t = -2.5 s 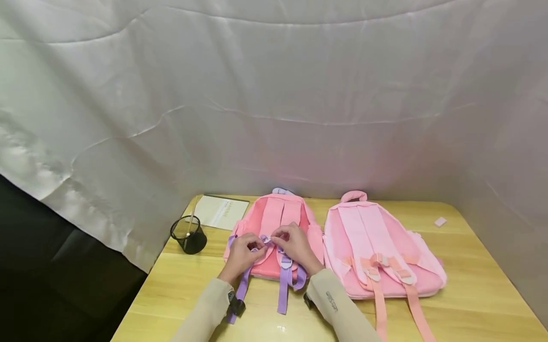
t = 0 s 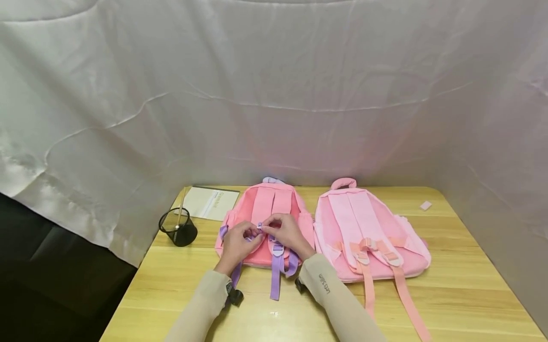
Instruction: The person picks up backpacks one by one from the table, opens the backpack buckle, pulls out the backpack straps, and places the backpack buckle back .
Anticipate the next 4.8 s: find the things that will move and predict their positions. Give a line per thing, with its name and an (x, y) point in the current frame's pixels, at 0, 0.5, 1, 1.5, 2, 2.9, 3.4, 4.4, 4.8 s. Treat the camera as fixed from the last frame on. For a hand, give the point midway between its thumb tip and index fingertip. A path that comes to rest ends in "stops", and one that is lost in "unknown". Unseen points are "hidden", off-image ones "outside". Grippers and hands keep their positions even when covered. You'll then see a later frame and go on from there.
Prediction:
left hand: (261, 235) (261, 237) (262, 239) (260, 227) (261, 227) (257, 223) stops

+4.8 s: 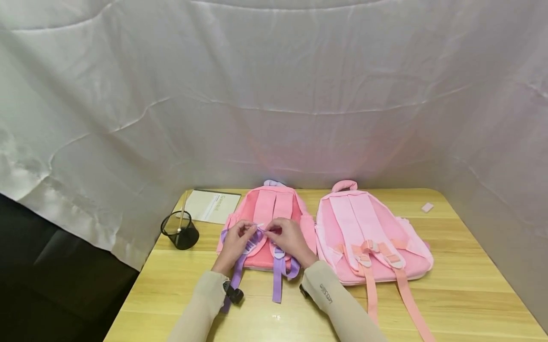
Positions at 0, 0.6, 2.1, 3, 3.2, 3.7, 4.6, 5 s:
left hand: (258, 226) (259, 227) (258, 227) (259, 229) (259, 229) (259, 231) (264, 237) (265, 240)
right hand: (266, 232) (264, 230) (266, 231) (266, 228) (267, 222) (266, 224) (267, 223) (269, 219)

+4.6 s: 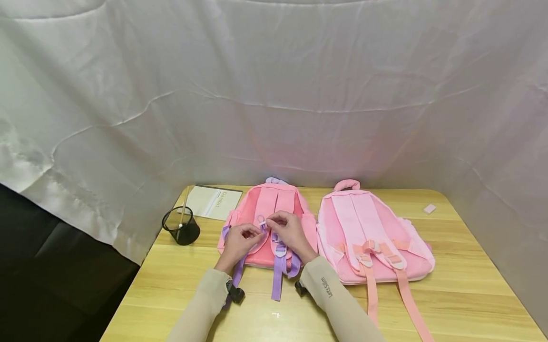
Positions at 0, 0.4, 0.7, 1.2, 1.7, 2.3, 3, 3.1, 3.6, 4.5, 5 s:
left hand: (265, 235) (266, 237) (266, 235) (266, 232) (264, 232) (266, 236) (266, 238) (266, 237) (262, 219) stops

